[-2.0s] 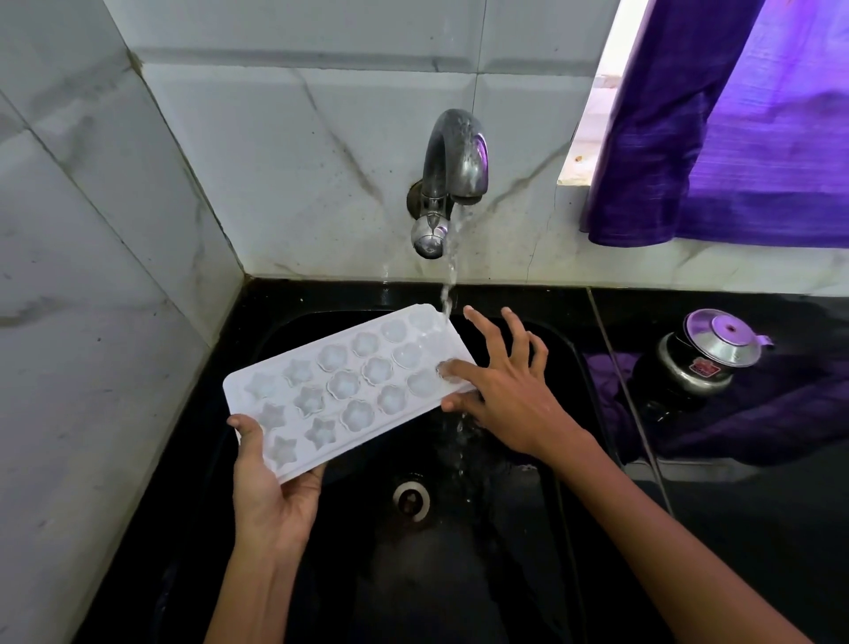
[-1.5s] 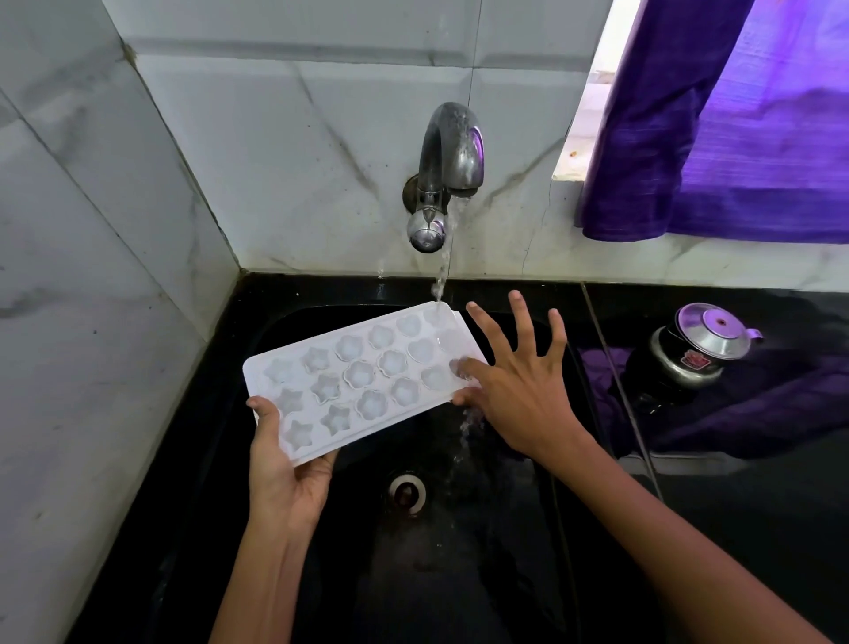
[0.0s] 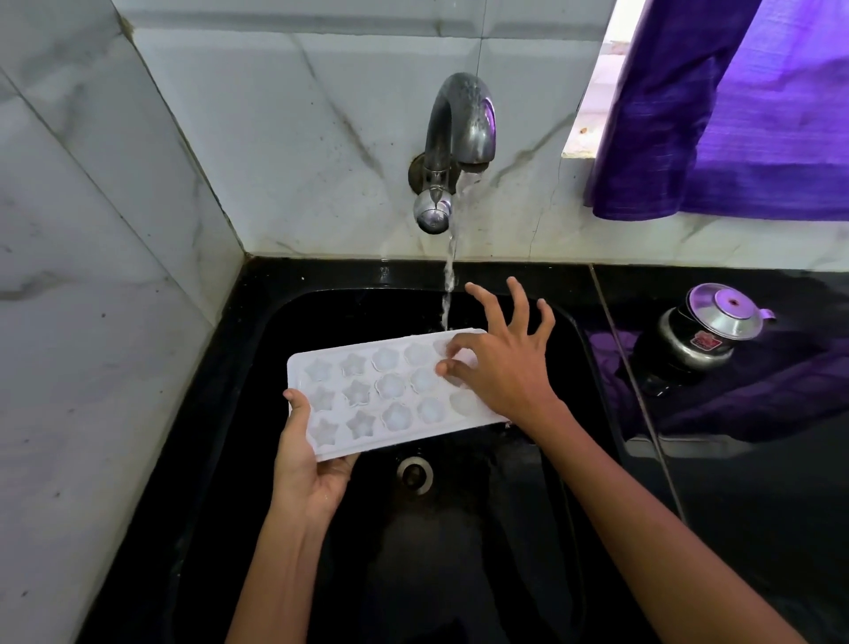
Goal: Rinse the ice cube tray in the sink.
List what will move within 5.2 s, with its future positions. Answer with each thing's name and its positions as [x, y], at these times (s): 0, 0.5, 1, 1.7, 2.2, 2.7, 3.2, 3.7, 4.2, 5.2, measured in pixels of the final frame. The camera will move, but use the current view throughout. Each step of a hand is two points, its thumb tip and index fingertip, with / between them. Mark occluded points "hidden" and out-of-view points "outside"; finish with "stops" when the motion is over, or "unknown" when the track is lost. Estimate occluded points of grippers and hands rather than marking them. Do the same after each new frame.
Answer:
white ice cube tray: [398, 392] [392, 391] [370, 373] [396, 368] [390, 368] [388, 370] [380, 356] [385, 356] [402, 363] [426, 371]
left hand: [296, 377]/[338, 374] [284, 376]/[325, 368] [259, 369]/[296, 358] [293, 357]/[336, 353] [285, 360]/[332, 356] [284, 362]/[328, 356] [277, 352]/[320, 346] [286, 356]/[325, 350] [300, 355]/[341, 351] [327, 355]/[365, 355]
right hand: [436, 368]/[451, 358] [430, 365]/[441, 360] [433, 372]/[432, 353] [450, 361]/[448, 353] [441, 368]/[450, 353] [439, 367]/[447, 357] [431, 386]/[448, 365] [442, 385]/[462, 359] [456, 388]/[467, 371] [434, 346]/[438, 329]

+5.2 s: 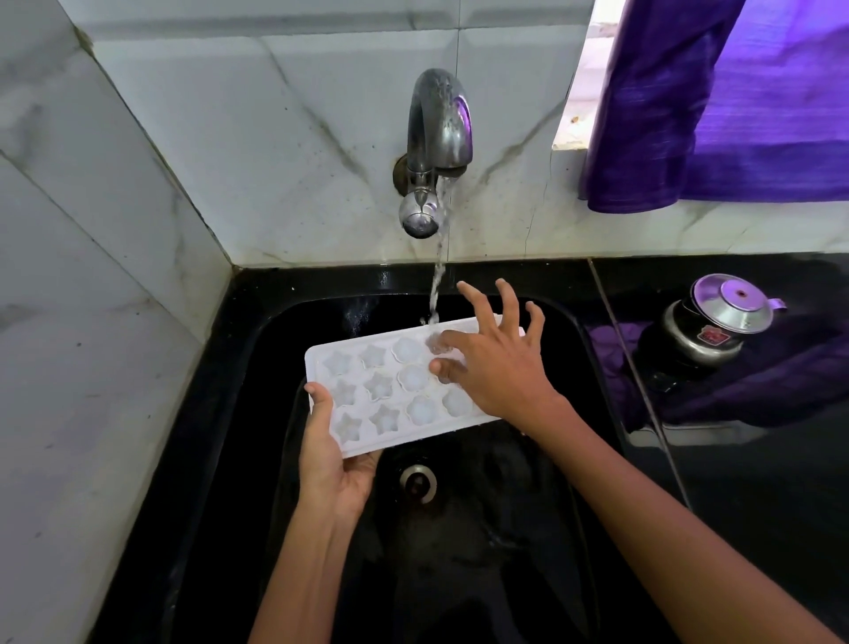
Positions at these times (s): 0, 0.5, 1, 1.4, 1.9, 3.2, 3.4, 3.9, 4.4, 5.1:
white ice cube tray: [423, 382] [427, 390] [420, 361] [419, 357] [412, 353] [436, 358] [448, 375] [450, 377] [449, 382] [441, 369]
left hand: [317, 373]/[359, 369] [321, 377]/[361, 376] [308, 350]/[354, 348] [311, 342]/[356, 339] [301, 354]/[347, 350] [330, 343]/[375, 343] [342, 359]/[387, 357] [347, 359]/[389, 363] [347, 358]/[387, 365] [347, 351]/[383, 353]
right hand: [430, 356]/[434, 337] [430, 368]/[449, 358] [430, 366]/[436, 355] [429, 363]/[444, 352] [427, 374]/[441, 370] [453, 416]/[459, 391] [438, 396]/[465, 371] [419, 362]/[428, 349] [417, 371]/[423, 353] [410, 378]/[422, 365]

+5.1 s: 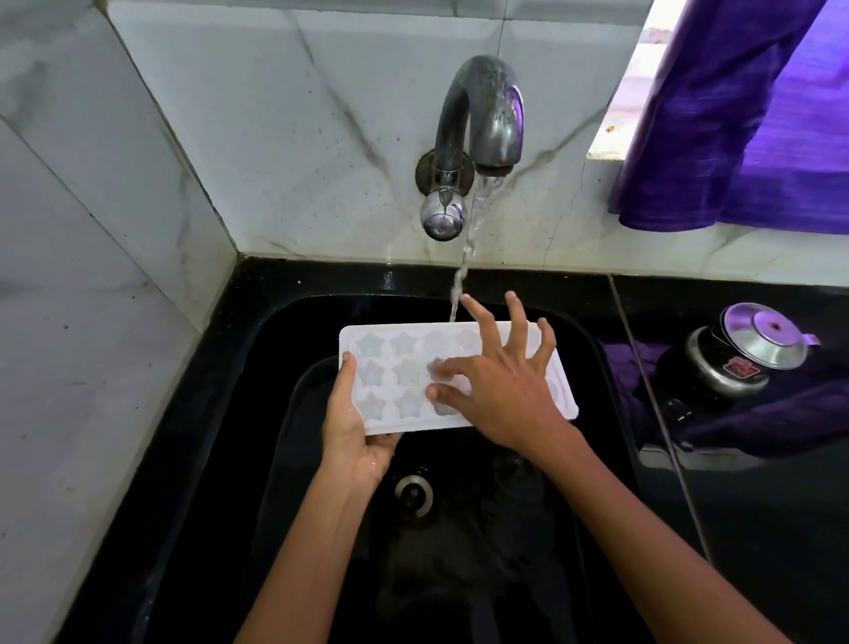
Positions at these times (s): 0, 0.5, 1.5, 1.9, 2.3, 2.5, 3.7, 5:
white ice cube tray: [454, 376] [458, 370] [453, 345] [461, 346] [474, 355] [483, 370] [497, 390] [487, 375]
left hand: [356, 349]/[394, 354] [365, 345]/[396, 346] [361, 323]/[389, 329] [364, 323]/[394, 327] [374, 331]/[407, 335] [383, 343]/[420, 346] [391, 364]/[431, 364] [388, 348]/[435, 352]
right hand: [422, 384]/[434, 370] [425, 387]/[448, 371] [431, 400]/[444, 379] [439, 411]/[455, 388] [446, 411]/[455, 383] [455, 435]/[468, 407] [424, 375]/[437, 356] [422, 400]/[436, 376]

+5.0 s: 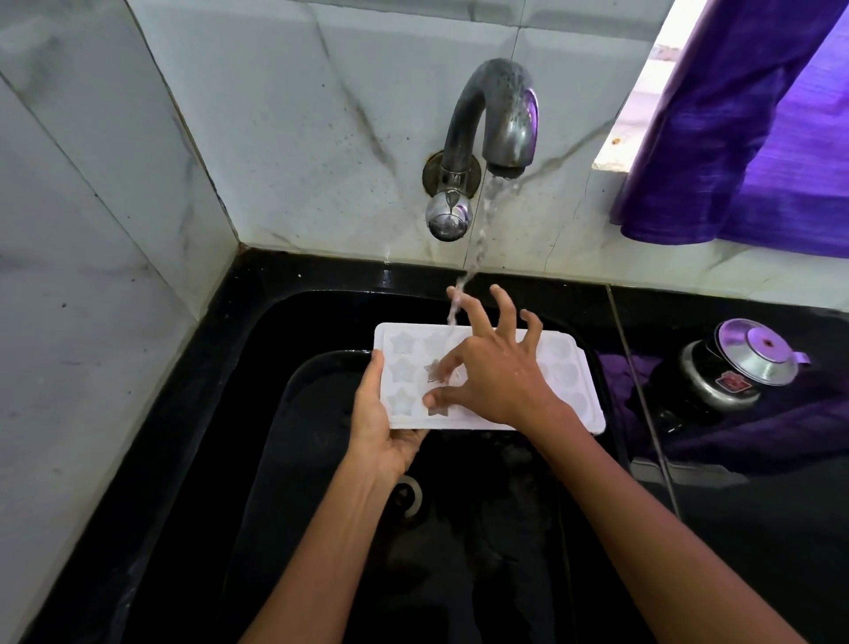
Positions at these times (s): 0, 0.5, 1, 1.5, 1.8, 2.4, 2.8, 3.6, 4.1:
white ice cube tray: [484, 378] [486, 351] [487, 362] [510, 387] [517, 403] [517, 404] [515, 398] [521, 398] [516, 382]
left hand: [387, 347]/[434, 353] [383, 327]/[428, 332] [392, 333]/[433, 341] [404, 357]/[451, 360] [414, 365]/[454, 368] [415, 366]/[457, 372] [416, 362]/[461, 372] [413, 362]/[457, 372] [410, 343]/[453, 353]
right hand: [419, 400]/[433, 377] [424, 416]/[439, 391] [428, 415]/[438, 388] [426, 393]/[444, 368] [417, 377]/[420, 356] [417, 379]/[430, 361] [421, 380]/[439, 371] [411, 406]/[427, 391] [415, 393]/[428, 383]

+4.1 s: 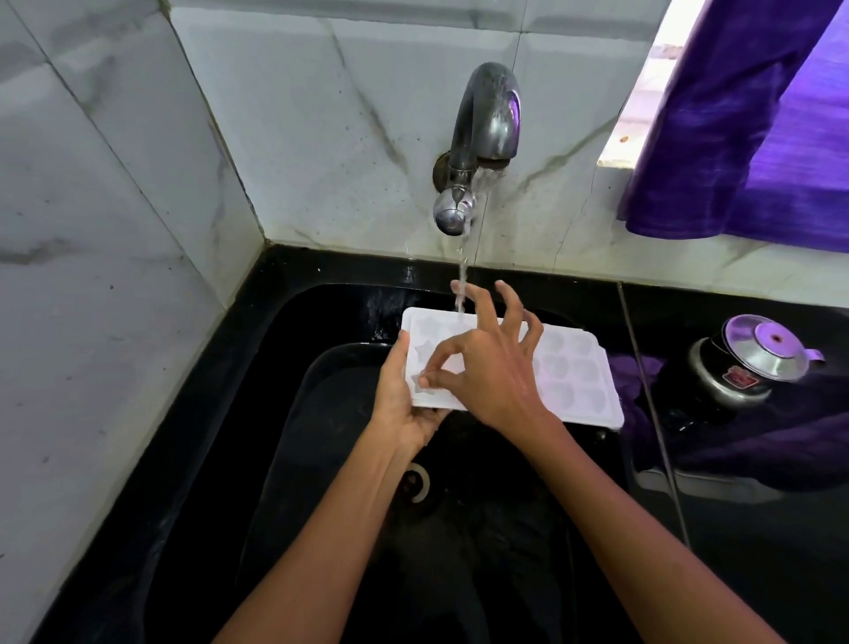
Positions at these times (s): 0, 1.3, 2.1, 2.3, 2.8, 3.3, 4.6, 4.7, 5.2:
white ice cube tray: [511, 369] [494, 358] [443, 370] [440, 363] [431, 367] [432, 374] [426, 428] [428, 434] [427, 475]
left hand: [412, 331]/[453, 341] [399, 331]/[441, 348] [343, 344]/[382, 347] [344, 337]/[383, 341] [340, 341]/[381, 342] [342, 345]/[384, 347] [311, 396]/[364, 398] [312, 403]/[363, 402] [325, 448]/[365, 450]
right hand: [414, 376]/[426, 367] [411, 394]/[418, 390] [460, 201]/[456, 213] [432, 172]/[430, 194] [427, 195]/[433, 195] [459, 200]/[424, 210] [558, 399]/[524, 422] [557, 406]/[519, 425] [542, 461]/[509, 468]

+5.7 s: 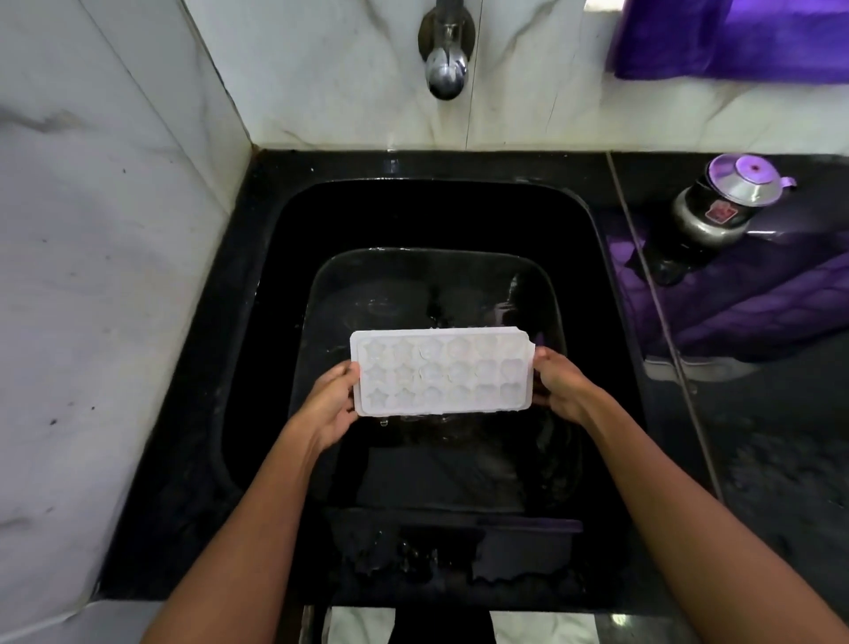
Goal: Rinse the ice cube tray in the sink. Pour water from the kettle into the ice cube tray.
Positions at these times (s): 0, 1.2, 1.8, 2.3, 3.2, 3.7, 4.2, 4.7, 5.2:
white ice cube tray: [442, 372] [465, 280] [447, 307] [458, 419] [448, 407] [427, 406] [744, 388] [826, 388] outside
left hand: [359, 367]/[373, 367] [307, 264]/[318, 252] [313, 300]/[292, 256] [344, 403]/[336, 364] [334, 404]/[322, 366] [321, 385]/[330, 370] [611, 354]/[620, 399] [726, 384]/[729, 397] [724, 411]/[738, 402]
right hand: [534, 354]/[514, 360] [631, 240]/[612, 210] [578, 301]/[579, 264] [571, 428]/[565, 391] [574, 403]/[565, 364] [551, 385]/[540, 357] outside outside outside

